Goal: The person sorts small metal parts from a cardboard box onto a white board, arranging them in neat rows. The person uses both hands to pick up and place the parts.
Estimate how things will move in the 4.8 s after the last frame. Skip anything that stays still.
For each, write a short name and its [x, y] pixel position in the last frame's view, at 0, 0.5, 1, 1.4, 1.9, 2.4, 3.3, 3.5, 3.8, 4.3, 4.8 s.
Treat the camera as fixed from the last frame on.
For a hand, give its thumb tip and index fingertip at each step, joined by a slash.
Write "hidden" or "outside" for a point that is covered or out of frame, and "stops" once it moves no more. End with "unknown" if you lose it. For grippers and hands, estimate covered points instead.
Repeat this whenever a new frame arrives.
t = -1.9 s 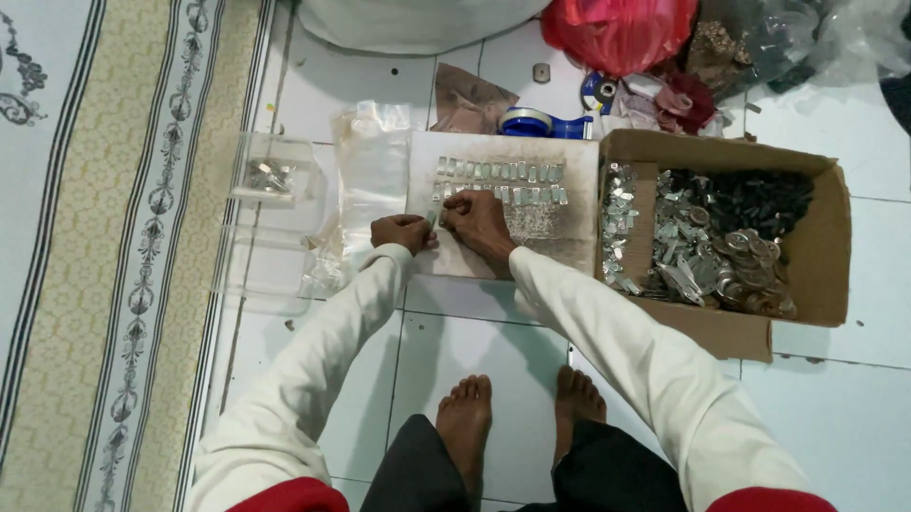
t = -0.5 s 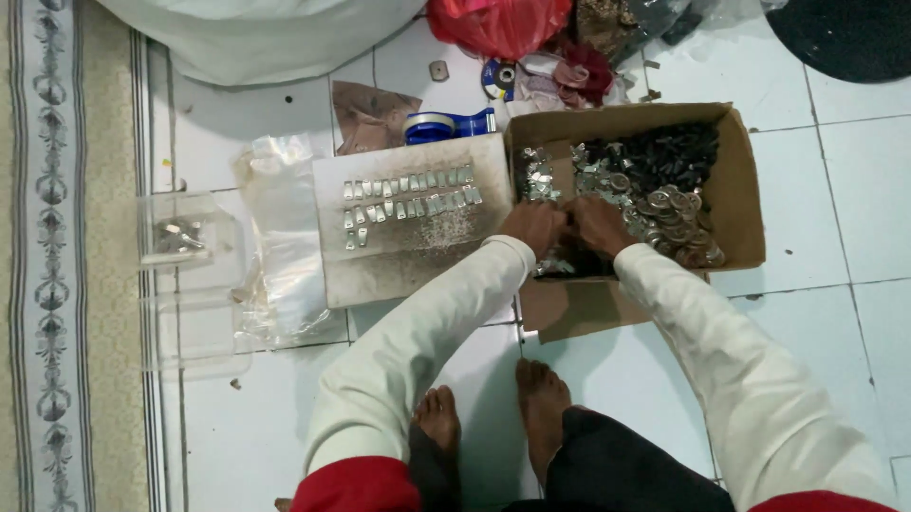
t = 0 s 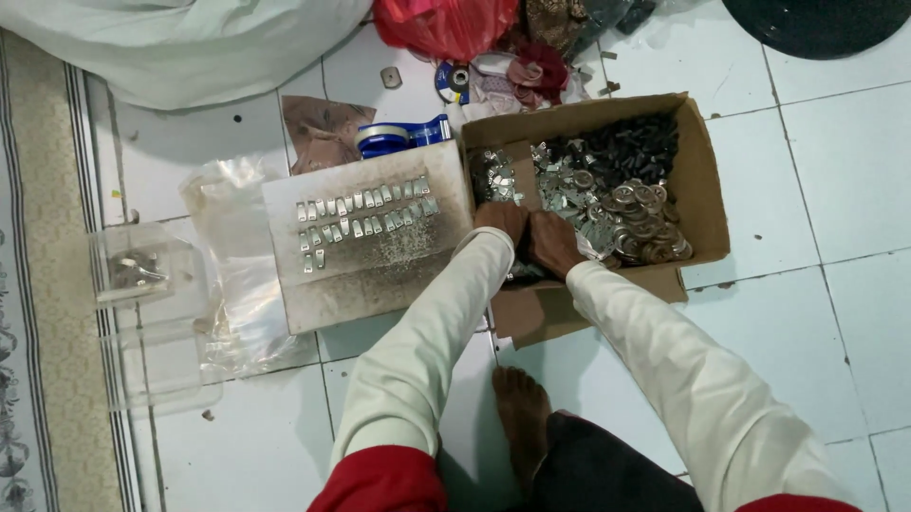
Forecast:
small silver metal tab: hidden hidden [537, 175] [405, 239] [344, 254] [339, 248] [343, 257] stops
left hand: [513, 215]/[517, 231] [513, 208]/[507, 200] [498, 208]/[504, 211] [376, 259]/[377, 257] [346, 257]/[341, 259] [338, 261]/[336, 264] [514, 232]/[510, 238] [515, 231]/[510, 242] [516, 227]/[514, 241] [517, 214]/[514, 218] [517, 211]/[518, 208]
right hand: [535, 226]/[536, 233] [537, 219]/[528, 204] [533, 182]/[540, 165] [411, 248]/[402, 228] [350, 255]/[339, 244] [342, 255]/[335, 243] [525, 230]/[526, 226] [537, 226]/[541, 233] [533, 226]/[538, 235] [541, 227]/[530, 221] [534, 218]/[531, 213]

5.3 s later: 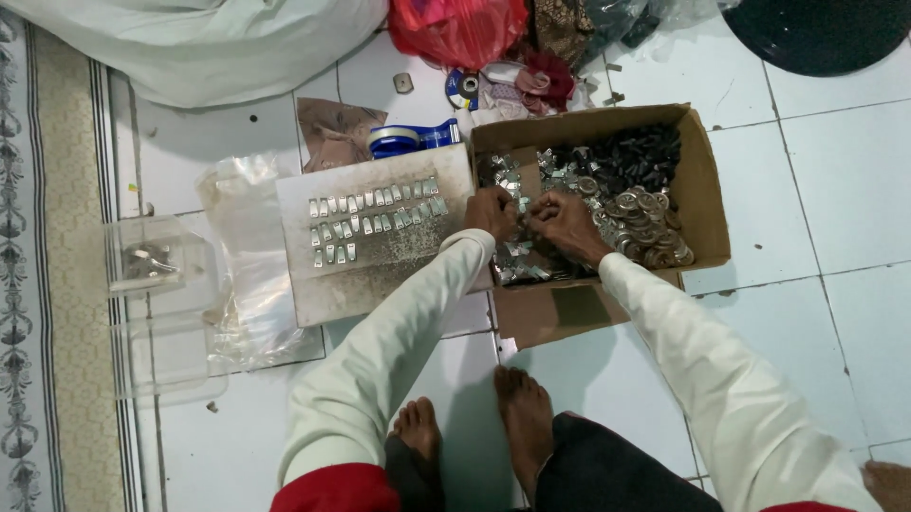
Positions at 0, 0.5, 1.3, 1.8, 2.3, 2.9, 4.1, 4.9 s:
small silver metal tab: hidden hidden [458, 201] [380, 236] [375, 241] hidden [369, 248] [369, 248]
left hand: [511, 206]/[514, 205] [512, 211]/[511, 210] [399, 228]/[398, 217] [364, 256]/[360, 250] [368, 251]/[365, 244] [412, 230]/[409, 229] [517, 226]/[521, 229] [538, 217]/[542, 210]
right hand: [526, 222]/[531, 211] [540, 231]/[529, 234] [463, 216]/[450, 198] [379, 248]/[369, 235] [371, 247]/[366, 236] [440, 204]/[439, 196] [542, 229]/[542, 227] [545, 210]/[551, 204]

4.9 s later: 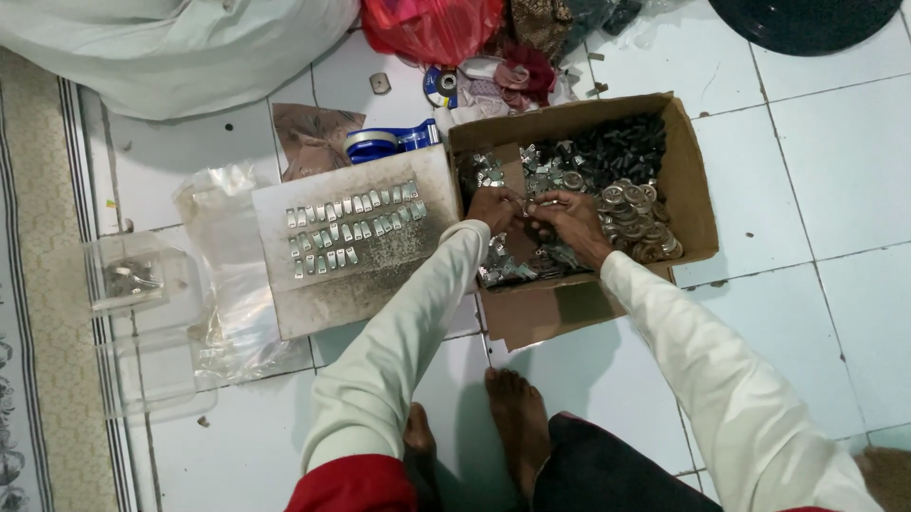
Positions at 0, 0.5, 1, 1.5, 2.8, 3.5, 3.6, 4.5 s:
small silver metal tab: hidden [496, 197] [349, 233] [363, 242] [368, 253] stops
small silver metal tab: [530, 205] [526, 178] [395, 229] [378, 239] [379, 251] stops
left hand: [524, 214]/[528, 207] [501, 203]/[502, 201] [365, 237]/[366, 234] [374, 244]/[371, 242] [502, 226]/[500, 235] [503, 232]/[498, 241] [505, 232]/[499, 240] [499, 221]/[494, 223]
right hand: [529, 209]/[535, 202] [527, 180]/[526, 169] [396, 237]/[387, 225] [371, 247]/[368, 238] [518, 230]/[515, 226] [523, 218]/[512, 215] [523, 218]/[512, 212] [518, 233]/[508, 214]

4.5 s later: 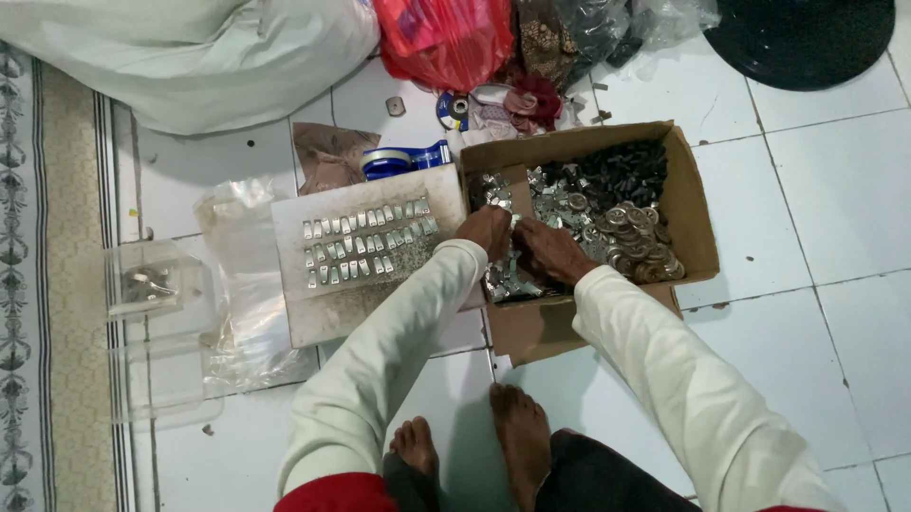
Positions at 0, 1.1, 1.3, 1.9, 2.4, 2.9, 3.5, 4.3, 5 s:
small silver metal tab: [514, 220] [397, 257] stops
small silver metal tab: hidden hidden hidden hidden hidden hidden [539, 216] [428, 237] [423, 243]
left hand: [505, 238]/[500, 240] [398, 259]/[397, 253] [401, 254]/[400, 249] [397, 248]/[397, 245] [512, 241]/[514, 247] [515, 240]/[514, 252] [511, 237]/[510, 235] [414, 254]/[417, 258] [415, 251]/[418, 258]
right hand: [524, 249]/[514, 231] [406, 260]/[415, 248] [406, 258]/[412, 249] [429, 249]/[426, 243] [532, 242]/[532, 240] [532, 236]/[527, 234] [542, 220]/[537, 213] [439, 248]/[428, 239] [424, 243]/[419, 236]

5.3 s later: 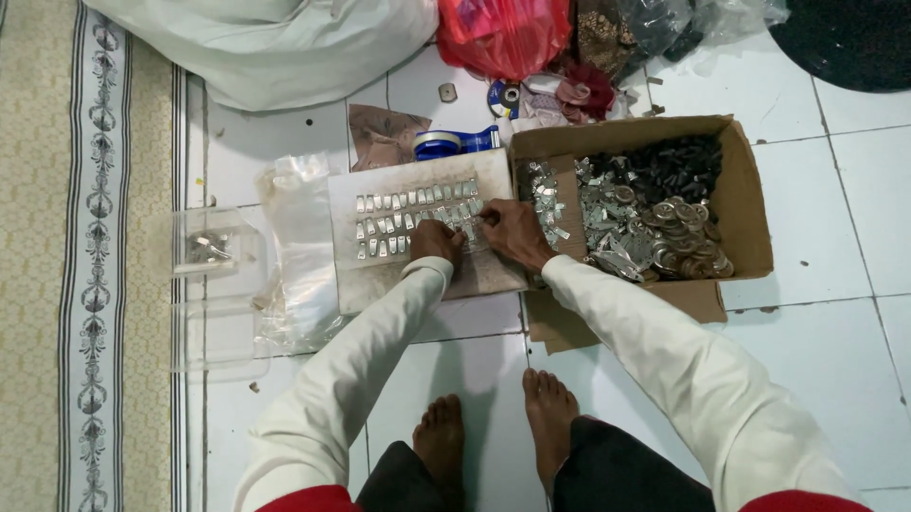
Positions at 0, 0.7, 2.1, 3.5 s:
left hand: [466, 238]/[459, 238] [520, 227]/[519, 222] [547, 224]/[546, 225] [473, 223]/[476, 218]
right hand: [483, 224]/[477, 213] [562, 202]/[555, 198] [575, 230]/[577, 230] [517, 206]/[516, 195]

